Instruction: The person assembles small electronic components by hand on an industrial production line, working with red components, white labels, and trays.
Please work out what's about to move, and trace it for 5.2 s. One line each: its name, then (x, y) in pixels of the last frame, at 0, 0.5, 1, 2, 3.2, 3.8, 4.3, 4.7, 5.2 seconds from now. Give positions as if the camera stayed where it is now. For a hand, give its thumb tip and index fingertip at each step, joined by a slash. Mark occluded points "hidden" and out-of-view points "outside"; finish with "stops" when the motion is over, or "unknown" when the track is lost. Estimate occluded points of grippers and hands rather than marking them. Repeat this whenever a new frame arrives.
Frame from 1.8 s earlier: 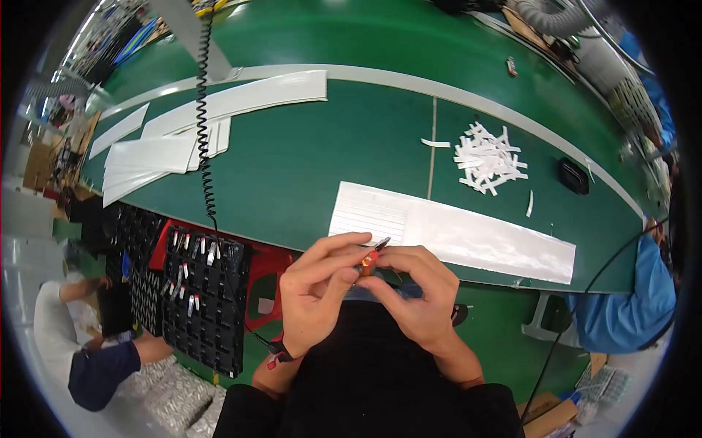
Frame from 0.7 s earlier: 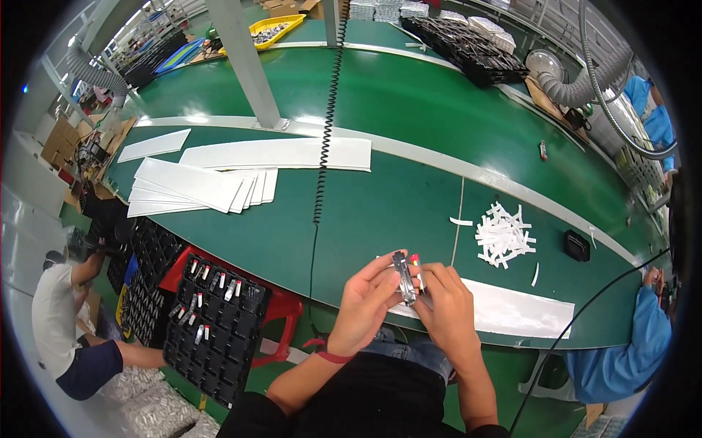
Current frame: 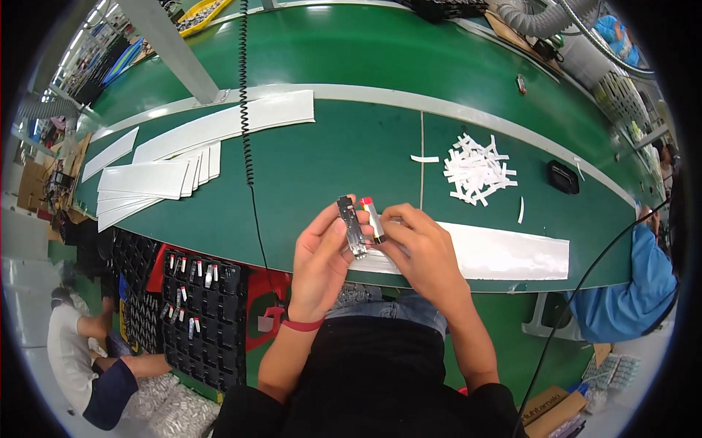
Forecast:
red-tipped battery with black circuit module: (361, 223) (372, 236) (380, 237) (380, 238) (376, 240) (372, 238) (361, 250) (371, 257) (353, 288)
small white adhesive strip: hidden (440, 224) (378, 243) (386, 242) (391, 249) (398, 246) hidden hidden hidden
left hand: (338, 222)/(351, 197) (350, 230)/(364, 208) (367, 246)/(372, 211) (387, 260)/(388, 227) (391, 266)/(391, 234) (390, 264)/(386, 223) (372, 264)/(371, 214) (384, 272)/(379, 228) (371, 310)/(364, 253)
right hand: (381, 243)/(384, 225) (448, 222)/(452, 213) (385, 246)/(385, 235) (401, 245)/(398, 232) (403, 246)/(397, 240) (410, 247)/(408, 236) (436, 248)/(429, 227) (416, 274)/(418, 248) (386, 306)/(392, 288)

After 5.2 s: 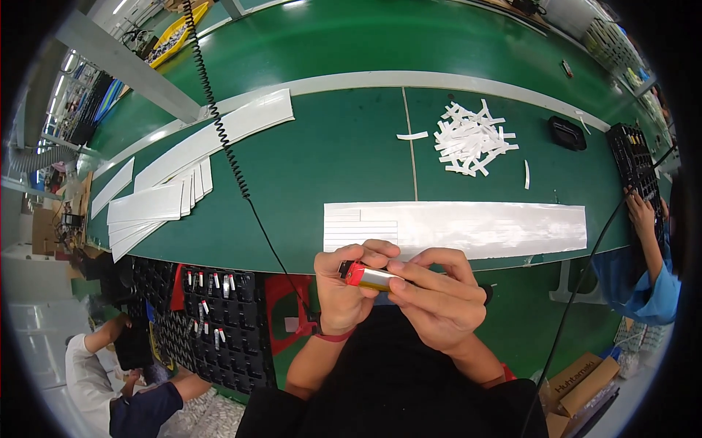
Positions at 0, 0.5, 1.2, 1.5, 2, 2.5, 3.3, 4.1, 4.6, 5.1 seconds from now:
red-tipped battery with black circuit module: (370, 276) (318, 251) (487, 40) stops
red-tipped battery with black circuit module: (218, 337) (218, 337) hidden hidden hidden hidden (304, 295) (363, 274) (402, 259) (378, 278)
left hand: (369, 302)/(353, 244) (349, 248)/(342, 215) (223, 307)/(220, 300) (239, 322)/(219, 313) (229, 333)/(223, 326) (219, 324)/(215, 326) (308, 299)/(301, 278) (417, 275)/(409, 234) (404, 257)/(402, 230) (379, 279)/(384, 264)
right hand: (388, 296)/(387, 277) (379, 275)/(388, 245) (476, 122)/(459, 112) (428, 219)/(426, 213) (429, 222)/(424, 218) (413, 230)/(411, 227) (376, 319)/(379, 281) (431, 271)/(438, 241) (410, 293)/(421, 262) (397, 304)/(393, 286)

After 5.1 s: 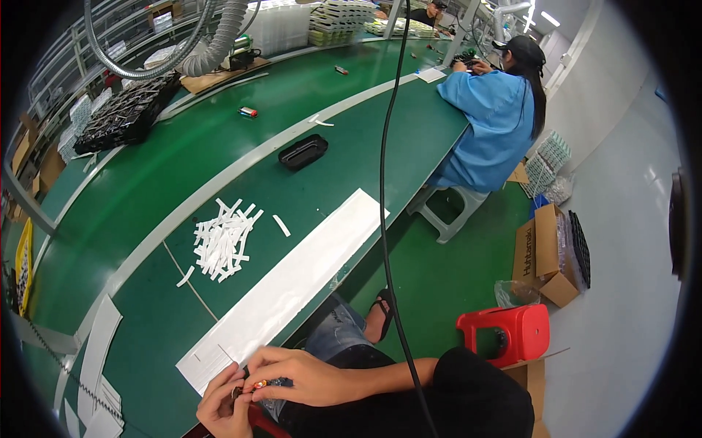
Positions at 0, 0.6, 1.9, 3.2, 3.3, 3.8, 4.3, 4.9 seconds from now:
red-tipped battery with black circuit module: (250, 385) (201, 397) (193, 386) (218, 362) (219, 359) (223, 357) (222, 361) (212, 372)
small white adhesive strip: hidden hidden (205, 379) (218, 368) (220, 365) (224, 365) (227, 368) (231, 371)
left hand: (243, 388)/(239, 376) (195, 404)/(191, 386) (207, 390)/(206, 363) (235, 376)/(216, 355) (236, 376)/(216, 354) (235, 371)/(216, 351) (237, 376)/(216, 356) (254, 377)/(229, 357)
right hand: (258, 398)/(248, 388) (214, 370)/(198, 348) (226, 370)/(220, 359) (233, 368)/(227, 361) (234, 368)/(228, 361) (235, 365)/(228, 357) (235, 371)/(228, 361) (242, 362)/(235, 359)

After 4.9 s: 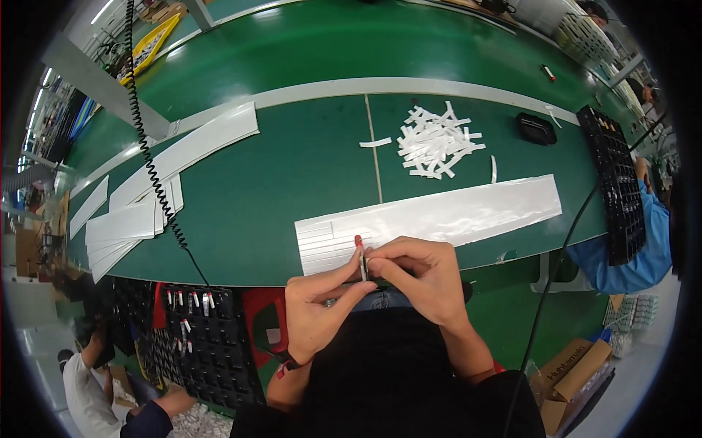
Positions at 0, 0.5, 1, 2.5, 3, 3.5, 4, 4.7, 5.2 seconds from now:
red-tipped battery with black circuit module: (362, 261) (329, 260) (366, 254) (404, 137) (447, 36) stops
red-tipped battery with black circuit module: (207, 302) (207, 302) (207, 302) (207, 302) (207, 302) (207, 302) (197, 307) (288, 290) (322, 287)
small white adhesive strip: (363, 267) (411, 179) (406, 174) stops
left hand: (368, 285)/(362, 250) (335, 271)/(318, 226) (351, 275)/(340, 227) (268, 306)/(278, 298) (208, 336)/(206, 335) (212, 305)/(208, 301) (200, 309)/(200, 302) (286, 301)/(280, 275) (317, 301)/(313, 266)
right hand: (376, 265)/(369, 256) (430, 190)/(428, 178) (384, 261)/(373, 239) (414, 167)/(401, 177) (378, 247)/(362, 222) (373, 245)/(366, 225) (368, 249)/(365, 226) (356, 248)/(353, 234) (358, 233)/(360, 224)

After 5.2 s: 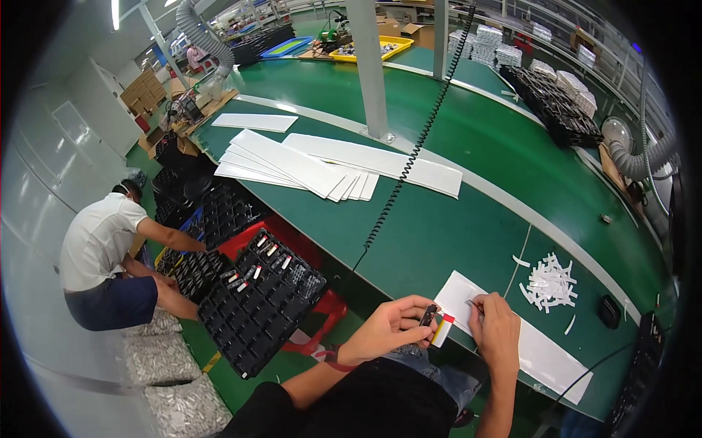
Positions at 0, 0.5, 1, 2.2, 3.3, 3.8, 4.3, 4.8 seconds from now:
red-tipped battery with black circuit module: (438, 325) (443, 313) (457, 321) (466, 319) (481, 316) (480, 318) (483, 322) (485, 324)
small white adhesive strip: hidden (460, 331) (494, 342) (458, 324) (472, 324) (468, 323) (471, 327) (472, 330)
left hand: (428, 331)/(440, 308) (436, 320)/(448, 292) (446, 313)/(463, 296) (452, 340)/(471, 303) unknown
right hand: (473, 308)/(481, 304) (464, 335)/(468, 328) (482, 343)/(496, 331) (472, 322)/(479, 312) (476, 331)/(481, 319) (478, 330)/(481, 318) (478, 334)/(481, 324) (481, 333)/(481, 327)

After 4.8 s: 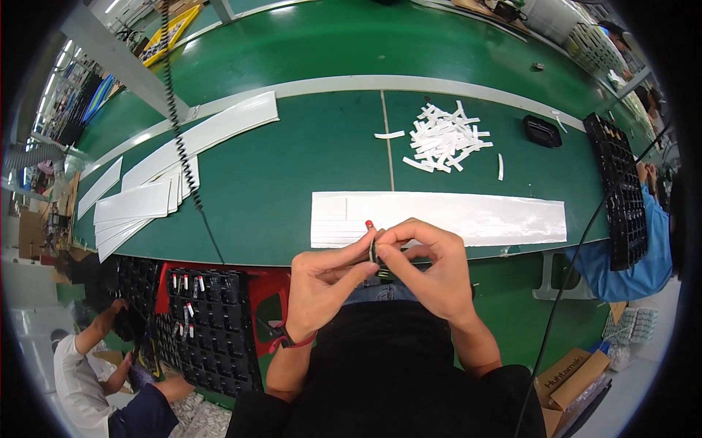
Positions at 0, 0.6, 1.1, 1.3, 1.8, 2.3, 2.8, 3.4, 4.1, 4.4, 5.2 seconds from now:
red-tipped battery with black circuit module: (374, 243) (345, 245) (329, 258) (322, 266) (336, 249) (354, 250) (383, 33) hidden hidden hidden hidden
red-tipped battery with black circuit module: (188, 312) (188, 312) (188, 312) (188, 312) (188, 312) (188, 312) (188, 312) (191, 312) (182, 314) (170, 315) (321, 286)
left hand: (372, 268)/(373, 230) (331, 250)/(337, 220) (339, 270)/(317, 231) (342, 288)/(310, 252) (335, 274)/(321, 232) (311, 277)/(302, 245) (206, 322)/(203, 318) (195, 311)/(191, 311) (184, 315)/(182, 317) (162, 317)/(164, 311) (319, 294)/(309, 265)
right hand: (383, 249)/(380, 242) (411, 216)/(398, 201) (354, 281)/(354, 254) (351, 289)/(351, 266) (359, 275)/(354, 255) (365, 262)/(368, 267) (364, 236)/(354, 211) (373, 234)/(363, 210) (364, 240)/(360, 213) (368, 237)/(365, 210) (340, 310)/(336, 286)

